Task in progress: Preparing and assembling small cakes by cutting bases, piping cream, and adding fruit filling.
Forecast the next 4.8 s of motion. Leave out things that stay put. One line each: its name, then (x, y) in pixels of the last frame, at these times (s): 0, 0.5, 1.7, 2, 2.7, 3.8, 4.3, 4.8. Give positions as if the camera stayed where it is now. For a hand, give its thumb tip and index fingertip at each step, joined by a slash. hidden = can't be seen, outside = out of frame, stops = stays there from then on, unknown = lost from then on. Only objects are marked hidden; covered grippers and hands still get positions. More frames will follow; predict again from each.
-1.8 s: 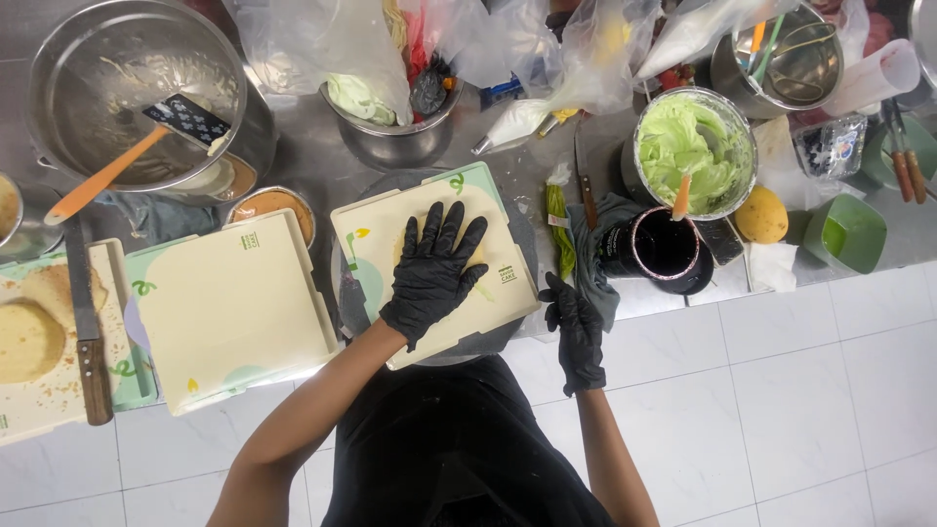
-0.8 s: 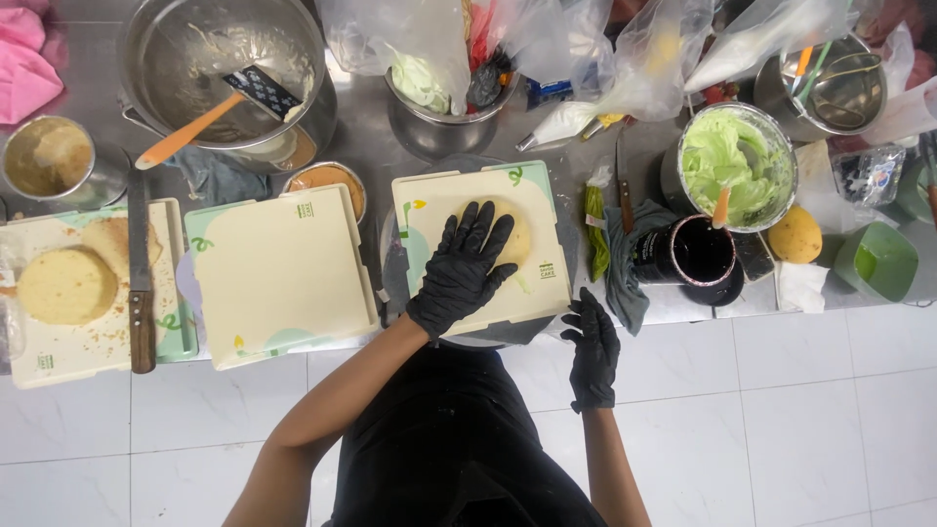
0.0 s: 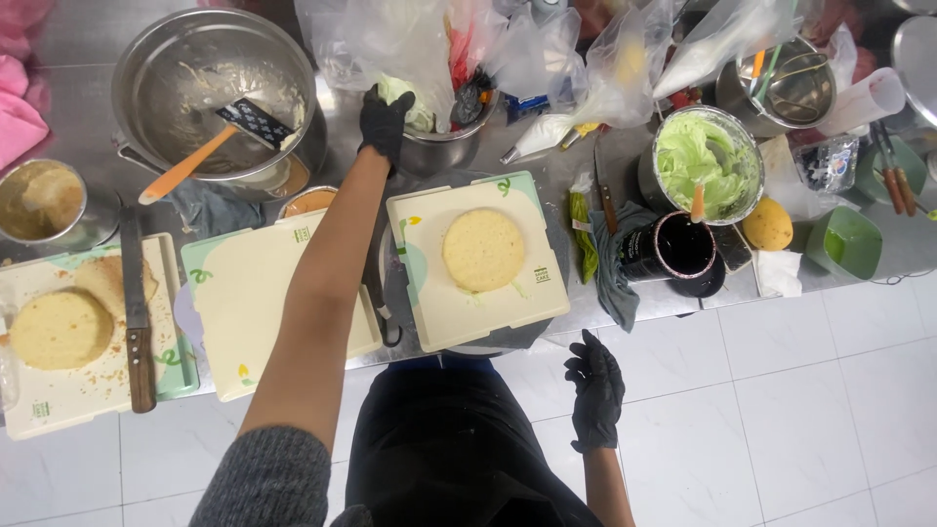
piping bag of pale green cream: (398, 94) (363, 35) (581, 359) (582, 407) (511, 421) outside (343, 523) (528, 461)
black-handled scissors: (384, 315) (384, 315) hidden hidden hidden (402, 334) (482, 445) (605, 410)
left hand: (411, 99)/(387, 85) (343, 7)/outside (571, 318)/(555, 296) (556, 346)/(541, 328) (494, 371)/(489, 353) outside (241, 483)/(295, 481) (437, 409)/(472, 426)
right hand: (598, 351)/(586, 335) (618, 358)/(603, 342) (591, 381)/(595, 374) (574, 399)/(572, 383) (579, 400)/(576, 391) (405, 340)/(409, 309) (498, 514)/(482, 464) (612, 474)/(590, 430)

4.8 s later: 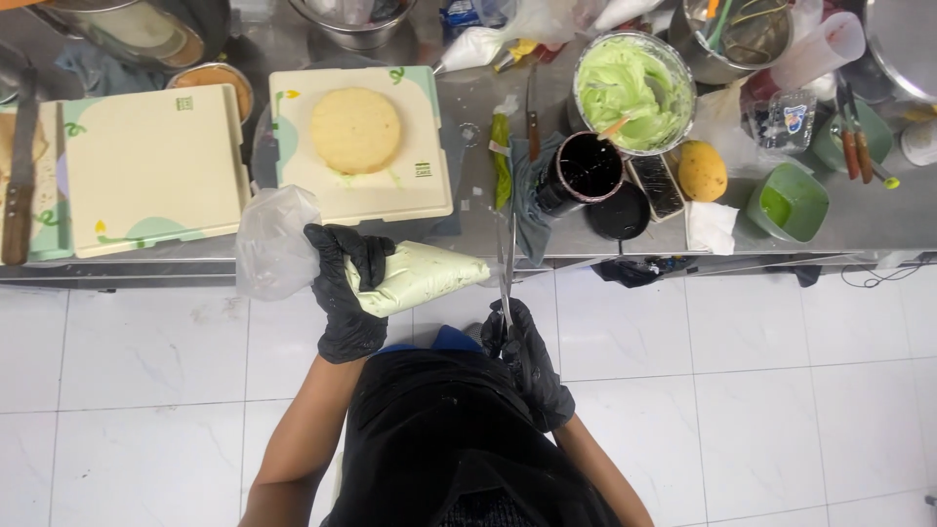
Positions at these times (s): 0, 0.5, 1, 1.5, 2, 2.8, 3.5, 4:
piping bag of pale green cream: (388, 272) (453, 255) (449, 207) (525, 162) (618, 68) (679, 24) (704, 14) (689, 15)
black-handled scissors: (507, 285) (555, 263) (481, 207) (464, 198) (446, 189) stops
left hand: (313, 228)/(354, 259) (380, 215)/(417, 239) (419, 167)/(456, 165) (520, 179)/(521, 126) (616, 108)/(619, 55) (669, 93)/(688, 43) (649, 93)/(655, 66) (635, 79)/(639, 64)
right hand: (502, 342)/(492, 308) (558, 308)/(539, 286) (485, 245)/(495, 223) (538, 170)/(529, 164) (581, 112)/(581, 79) (666, 31)/(658, 31) (679, 20)/(672, 26) (669, 28)/(666, 42)

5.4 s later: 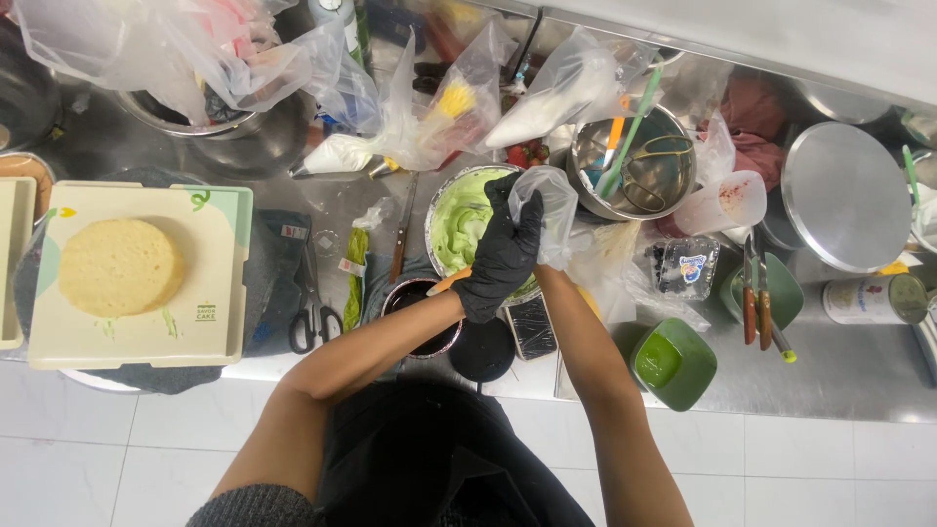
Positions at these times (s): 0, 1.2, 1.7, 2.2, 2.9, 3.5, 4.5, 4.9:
piping bag of pale green cream: (542, 212) (506, 230) (477, 263) (352, 183) (355, 234) (416, 229) (408, 233) (414, 237)
small orange-handled spatula: (448, 281) hidden hidden (439, 281) (534, 293) (497, 288) (545, 231) (557, 240)
left hand: (536, 206)/(520, 180) (473, 209)/(490, 204) (339, 156)/(399, 169) (294, 187)/(335, 194) (358, 208)/(380, 211) (414, 246)/(408, 220) (417, 246)/(405, 228) (416, 235)/(406, 222)
right hand: (500, 200)/(510, 172) (535, 280)/(544, 265) (515, 276)/(536, 248) (486, 207)/(464, 226) (525, 317)/(553, 293) (516, 292)/(515, 285) (530, 256)/(536, 259) (560, 253)/(564, 251)

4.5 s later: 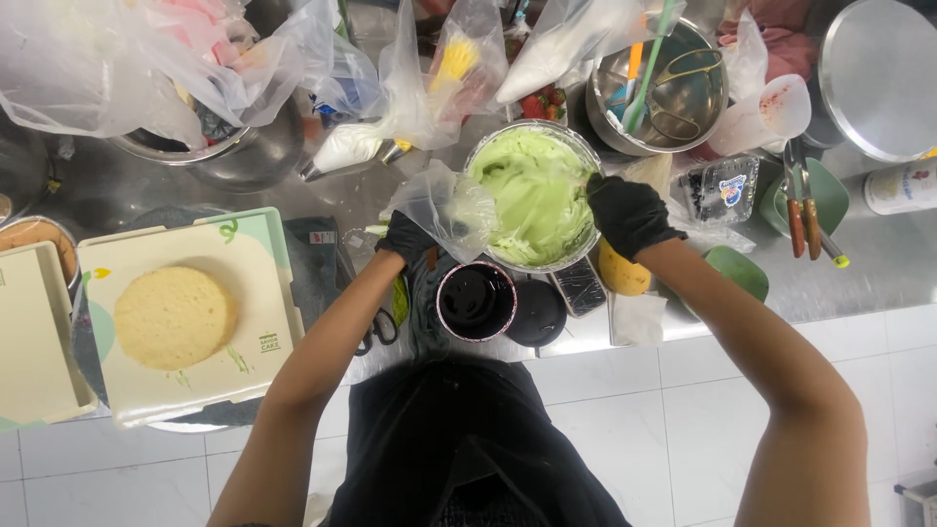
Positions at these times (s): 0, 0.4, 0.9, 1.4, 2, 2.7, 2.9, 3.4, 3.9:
piping bag of pale green cream: (447, 211) (451, 214) (448, 210) (424, 192) (432, 224) (420, 212) (420, 209) (422, 189) (442, 210)
small orange-handled spatula: (591, 184) (606, 191) (547, 259) (560, 267) (545, 292) (535, 251) (533, 251) (555, 267) (568, 289)
left hand: (458, 223)/(442, 207) (453, 212)/(440, 200) (445, 208)/(443, 201) (452, 204)/(443, 190) (432, 230)/(425, 212) (415, 254)/(408, 230) (414, 258)/(409, 233) (417, 246)/(415, 219) (432, 231)/(432, 204)
right hand: (581, 213)/(586, 215) (613, 205)/(614, 201) (568, 270)/(565, 279) (564, 297)/(556, 283) (607, 326)/(576, 291) (548, 262)/(532, 268) (544, 269)/(521, 270) (570, 311)/(563, 286) (622, 343)/(593, 290)

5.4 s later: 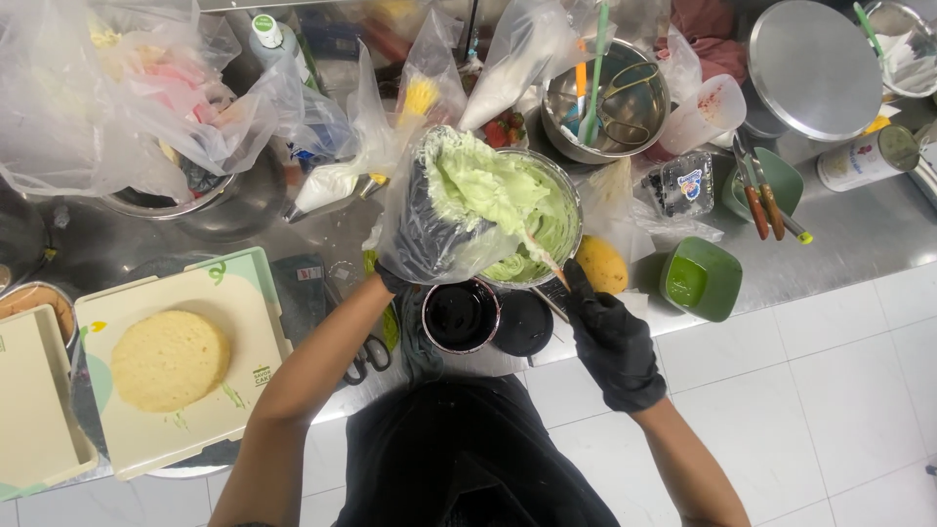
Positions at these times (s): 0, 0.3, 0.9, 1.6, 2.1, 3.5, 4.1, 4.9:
piping bag of pale green cream: (442, 205) (426, 192) (461, 218) (518, 192) (538, 205) (547, 164) (550, 171) (453, 147)
small orange-handled spatula: (548, 261) (575, 252) (565, 259) (556, 267) stops
left hand: (485, 218)/(451, 150) (457, 201)/(409, 135) (416, 170)/(460, 152) (461, 152)/(465, 135) (561, 170)/(558, 140) (542, 229)/(553, 167) (546, 236)/(544, 164) (431, 87)/(466, 109)
right hand: (578, 317)/(576, 300) (578, 288)/(590, 252) (556, 233)/(535, 219) (576, 208)/(587, 143) (593, 152)/(581, 166) (552, 167)/(547, 141) (548, 149)/(539, 162) (519, 233)/(515, 210)

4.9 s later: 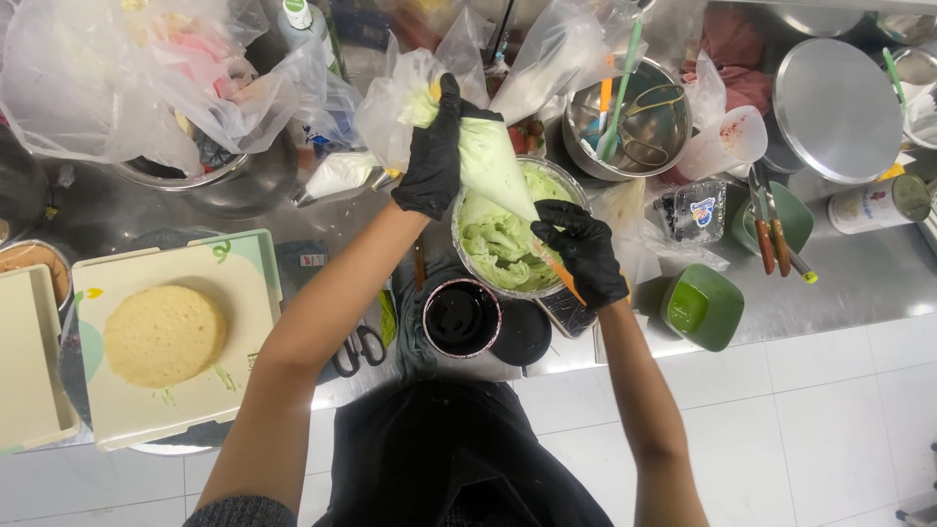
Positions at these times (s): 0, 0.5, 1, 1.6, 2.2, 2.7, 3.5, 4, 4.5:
piping bag of pale green cream: (476, 149) (511, 242) (534, 312) (444, 380) (427, 404) (393, 495) (264, 496) (405, 398) (453, 277)
left hand: (461, 87)/(493, 113) (488, 194)/(502, 170) (494, 256)/(505, 223) (441, 337)/(460, 297) (420, 415)/(444, 375) (404, 433)/(426, 402) (241, 515)/(296, 452) (218, 507)/(249, 426) (219, 448)/(238, 422)
right hand: (533, 243)/(531, 219) (513, 237)/(528, 212) (504, 256)/(511, 232) (505, 318)/(503, 299) (407, 382)/(403, 361) (382, 471)/(374, 440) (382, 466)/(378, 444) (438, 370)/(435, 352) (457, 260)/(458, 249)

